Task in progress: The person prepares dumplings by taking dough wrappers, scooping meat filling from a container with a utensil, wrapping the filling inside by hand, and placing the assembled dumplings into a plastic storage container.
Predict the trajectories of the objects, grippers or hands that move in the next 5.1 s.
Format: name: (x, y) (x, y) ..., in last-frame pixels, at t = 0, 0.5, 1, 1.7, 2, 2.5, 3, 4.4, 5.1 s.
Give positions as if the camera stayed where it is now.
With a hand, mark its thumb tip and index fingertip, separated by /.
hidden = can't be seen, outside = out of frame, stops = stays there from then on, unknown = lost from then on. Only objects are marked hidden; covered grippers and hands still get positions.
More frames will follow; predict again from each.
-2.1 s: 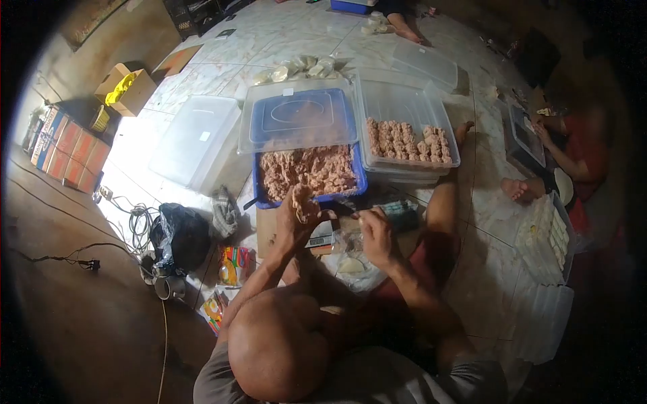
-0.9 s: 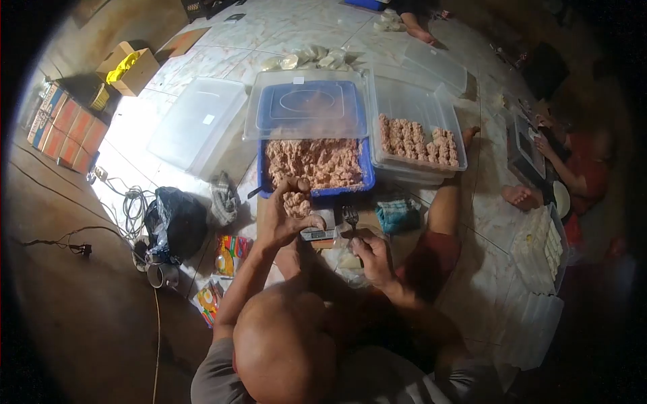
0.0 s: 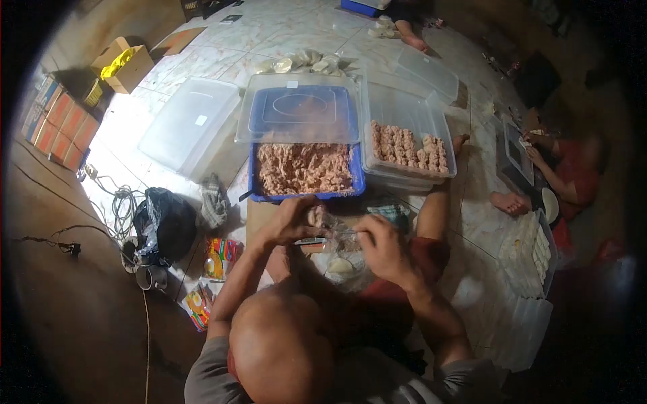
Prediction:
metal fork: (344, 231) (363, 207) (337, 213) (335, 213) (315, 176) (330, 176) (330, 176) (320, 153) (348, 159)
meat-filled dumpling: (316, 215) (315, 220) (319, 215) (315, 217) (313, 201) (437, 139) (418, 143) hidden hidden
left hand: (322, 227)/(318, 215) (330, 243)/(324, 221) (332, 218)/(322, 204) (333, 237)/(328, 205) (301, 207)/(314, 192) (359, 267)/(361, 260) (353, 273)/(356, 266) (333, 246)/(333, 238) (334, 256)/(335, 244)
right hand: (361, 228)/(359, 227) (378, 224)/(375, 220) (360, 233)/(360, 230) (352, 218)/(352, 213) (319, 198)/(323, 188) (431, 143)/(434, 130) (417, 142)/(416, 142) (344, 155)/(339, 152) (346, 176)/(345, 179)

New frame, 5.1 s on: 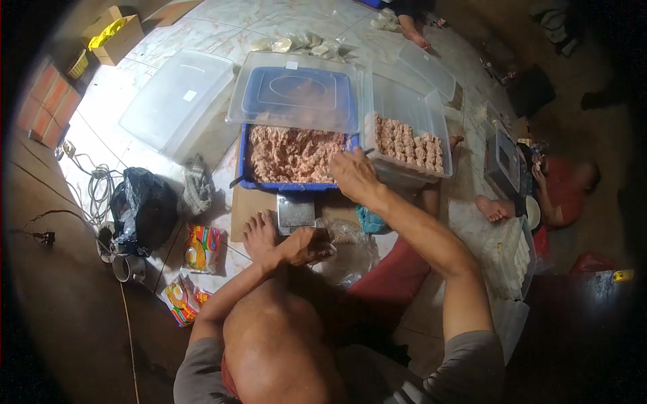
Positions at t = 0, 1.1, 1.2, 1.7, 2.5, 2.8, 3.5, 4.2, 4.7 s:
metal fork: (349, 149) (325, 194) (322, 197) (331, 189) (345, 175) (344, 171) (345, 171) (320, 188) (331, 189)
dumpling wrapper with meat filling: (326, 248) (305, 174) (302, 181) (298, 177) (300, 176) (302, 182) (305, 182) (296, 175) (296, 181)
left hand: (329, 251)/(329, 238) (281, 154)/(317, 155) (282, 160)/(309, 160) (295, 166)/(305, 172) (284, 157)/(310, 162) (285, 159)/(314, 162) (300, 168)/(314, 167) (267, 146)/(310, 148) (264, 151)/(303, 151)
right hand: (345, 168)/(343, 170) (339, 206)/(334, 201) (340, 210)/(336, 208) (335, 202)/(336, 197) (353, 185)/(351, 180) (350, 182)/(347, 177) (353, 185)/(355, 177) (339, 202)/(336, 197) (348, 200)/(348, 194)

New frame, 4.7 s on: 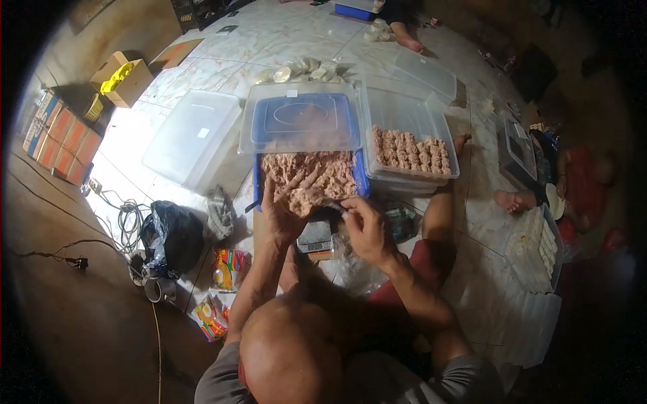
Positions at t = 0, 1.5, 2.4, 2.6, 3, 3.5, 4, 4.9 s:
metal fork: (330, 204) (350, 188) (362, 242) (346, 243) (323, 250) (335, 231) (350, 214) (337, 242)
dumpling wrapper with meat filling: (302, 201) (298, 211) (302, 221) (307, 213) (306, 217) (315, 226) (338, 243) (321, 219)
left hand: (269, 177)/(306, 172) (268, 188)/(307, 187) (270, 199)/(309, 199) (274, 194)/(313, 190) (279, 195)/(315, 193) (289, 199)/(327, 211) (324, 219)/(339, 212) (322, 210)/(320, 199)
right hand: (348, 213)/(348, 207) (361, 199)/(360, 188) (369, 248)/(367, 250) (362, 247)/(361, 242) (339, 250)/(337, 246) (357, 239)/(349, 236) (349, 237)/(348, 232) (351, 249)/(347, 245)

